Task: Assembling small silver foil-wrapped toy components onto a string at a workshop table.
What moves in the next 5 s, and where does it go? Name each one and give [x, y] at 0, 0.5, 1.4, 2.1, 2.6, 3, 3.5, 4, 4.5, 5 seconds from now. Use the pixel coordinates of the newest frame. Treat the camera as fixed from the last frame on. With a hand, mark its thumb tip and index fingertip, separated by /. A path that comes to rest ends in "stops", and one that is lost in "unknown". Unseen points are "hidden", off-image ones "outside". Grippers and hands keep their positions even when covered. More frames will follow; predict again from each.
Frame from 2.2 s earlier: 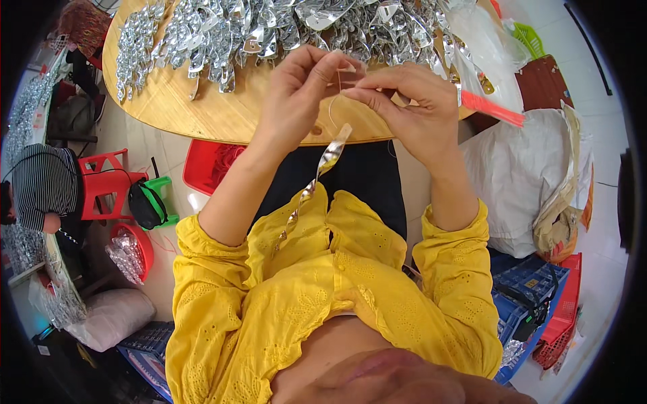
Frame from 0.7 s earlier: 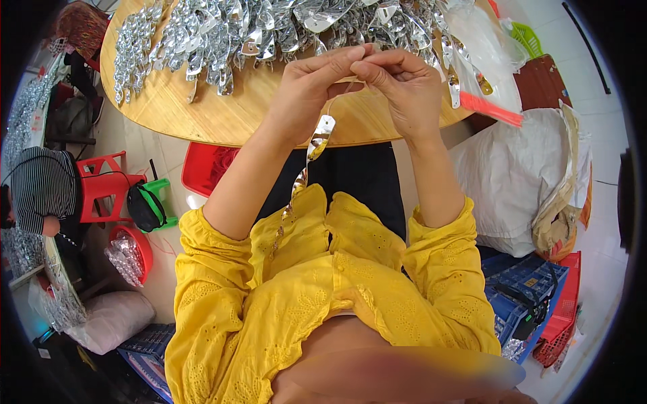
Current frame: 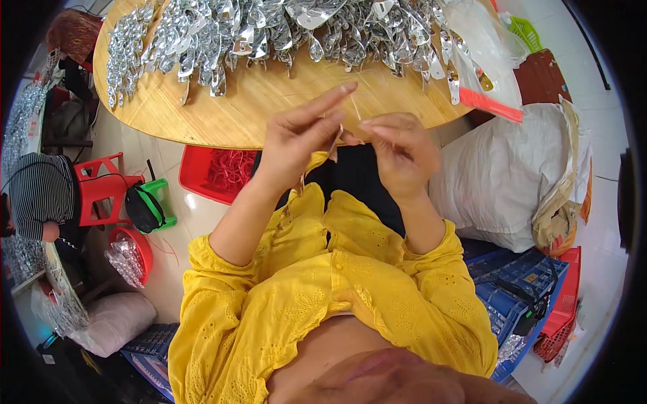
silver twisted spiral strip: [301, 184] [284, 215] [281, 210] [283, 206] [278, 201] [276, 216] [273, 204] [270, 207] [236, 220] [229, 180]
thin clear string: [356, 109] [349, 113] [345, 146] [352, 139] [300, 166] [323, 154] [310, 150] [327, 152] [308, 156] hidden
left hand: [331, 114]/[343, 93] [345, 132]/[356, 130] [339, 147]/[341, 172] [328, 145]/[338, 146] [301, 147]/[307, 160] [308, 151]/[314, 160] [284, 140]/[294, 152] [280, 142]/[283, 158] [229, 154]/[231, 163] [221, 219]/[228, 212]
right hand: [374, 127]/[386, 123] [393, 126]/[372, 118] [349, 156]/[347, 145] [376, 143]/[375, 135] [424, 128]/[413, 120] [362, 139]/[343, 113] [341, 151]/[320, 159] [382, 117]/[383, 138] [434, 116]/[437, 139] [429, 103]/[416, 113]

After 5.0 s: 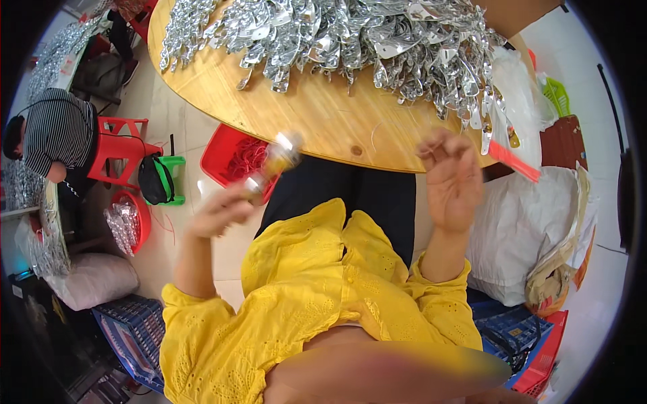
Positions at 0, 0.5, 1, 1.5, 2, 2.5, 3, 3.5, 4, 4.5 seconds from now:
silver twisted spiral strip: [265, 174] [148, 57] hidden hidden hidden hidden hidden hidden hidden hidden
thin clear string: hidden hidden hidden hidden [433, 175] hidden hidden [451, 168] hidden hidden
left hand: [248, 209]/[256, 204] [160, 13]/[158, 6] [187, 11]/[179, 10] [190, 17]/outside [344, 196]/[355, 182] [403, 157]/[411, 111] [394, 78]/[395, 44] outside unknown
right hand: [469, 148]/[457, 154] [433, 193]/[425, 190] [435, 198]/[428, 195] [459, 195]/[456, 190] [427, 186]/[422, 181] [493, 124]/[479, 136] [510, 142]/[507, 119] [461, 183]/[459, 181] [474, 141]/[479, 139] [514, 112]/[517, 114]

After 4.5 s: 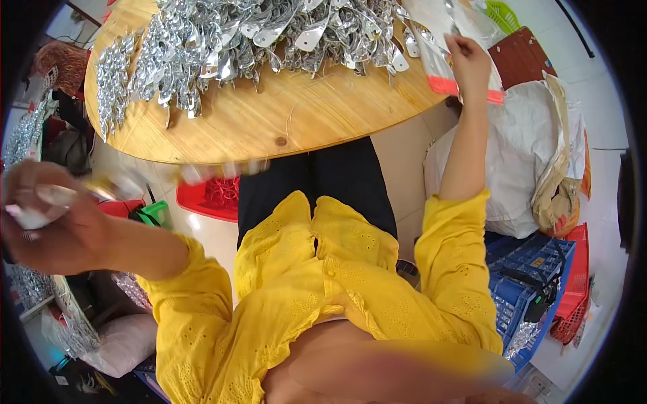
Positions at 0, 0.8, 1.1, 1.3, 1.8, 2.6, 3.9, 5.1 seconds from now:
silver twisted spiral strip: [136, 184] [272, 184] [270, 184] [270, 186] [269, 187] [261, 180] [251, 196] [252, 177]
thin clear string: hidden [284, 131] [282, 133] [283, 134] [280, 138] [284, 124] [310, 95] [296, 72]
left hand: [31, 230]/[25, 209] [264, 135]/[285, 131] [261, 135]/[281, 130] [264, 136]/[282, 132] [264, 137]/[283, 131] [224, 121]/[233, 116] [268, 94]/[268, 96] [257, 95]/[271, 84]
right hand: [448, 41]/[453, 42] [302, 147]/[304, 140] [300, 150]/[304, 145] [299, 152]/[302, 144] [298, 152]/[301, 147] [329, 139]/[329, 132] [350, 86]/[353, 75] [346, 67]/[365, 47]

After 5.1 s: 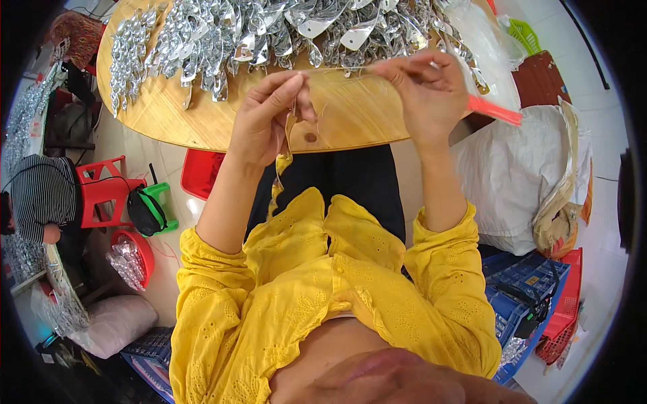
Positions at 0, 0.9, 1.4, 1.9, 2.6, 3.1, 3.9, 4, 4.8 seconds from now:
silver twisted spiral strip: [280, 172] [272, 213] [264, 205] [264, 207] [262, 217] [220, 212] [101, 111] [101, 111] hidden
thin clear string: [339, 70] [339, 112] [334, 132] [334, 140] [319, 167] [296, 138] hidden hidden hidden
left hand: [295, 87]/[310, 78] [329, 124]/[337, 122] [332, 141]/[332, 155] [327, 138]/[327, 153] [294, 166]/[299, 179] [185, 163]/[191, 170] [103, 69]/[99, 57] [105, 64]/[100, 53] outside
right hand: [388, 73]/[410, 57] [367, 130]/[351, 121] [348, 156]/[337, 118] [342, 148]/[343, 141] [346, 169]/[346, 165] [397, 133]/[403, 148] [395, 148]/[387, 137] [396, 150]/[389, 141] [398, 163]/[392, 157]

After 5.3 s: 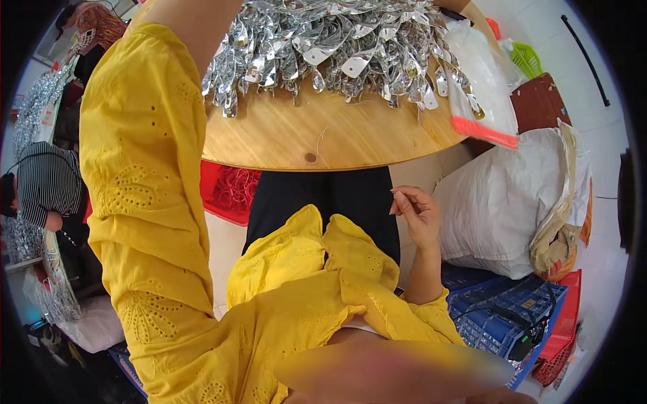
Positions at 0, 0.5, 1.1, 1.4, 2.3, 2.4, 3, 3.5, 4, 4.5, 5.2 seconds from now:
silver twisted spiral strip: hidden hidden [304, 204] [260, 210] [276, 191] [280, 188] [286, 190] [286, 194] [284, 189] [268, 222] [267, 218]
thin clear string: hidden hidden hidden hidden hidden hidden [303, 146] [304, 149] [309, 130] [326, 117] [333, 112]
right hand: [401, 197]/[395, 191] [391, 203]/[374, 187] [326, 183]/[316, 191] [335, 146]/[335, 135] [394, 64]/[390, 58] [353, 108]/[351, 98] [310, 161]/[311, 160] [316, 155]/[333, 131] [366, 135]/[361, 126] [348, 115]/[351, 108] [380, 108]/[378, 104]

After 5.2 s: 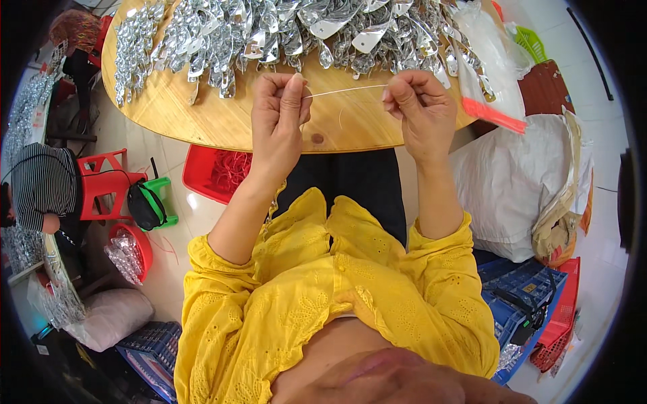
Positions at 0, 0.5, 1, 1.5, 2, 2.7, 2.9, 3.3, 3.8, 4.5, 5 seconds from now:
silver twisted spiral strip: [273, 205] [294, 185] [298, 183] [282, 202] [287, 202] [287, 191] [280, 191] [284, 191] [234, 215] [248, 153] hidden
thin clear string: [344, 90] [345, 89] [351, 99] [354, 107] [355, 108] [347, 130] [347, 126] [349, 135] [300, 146] hidden hidden
left hand: [299, 82]/[303, 87] [344, 66]/[352, 68] [356, 78]/[366, 82] [343, 114]/[351, 94] [346, 123]/[357, 118] [341, 132]/[345, 143] [325, 115]/[335, 113] [314, 135]/[314, 141] [214, 154]/[217, 162] [240, 198]/[241, 166] [130, 57]/[131, 46]
right hand: [395, 86]/[392, 82] [364, 88]/[373, 72] [375, 76]/[391, 65] [368, 125]/[406, 122] [370, 127]/[354, 114] [358, 135]/[360, 130] [376, 131]/[373, 124] [420, 119]/[414, 101] [375, 137]/[375, 133] [408, 50]/[415, 40] [428, 133]/[427, 122]

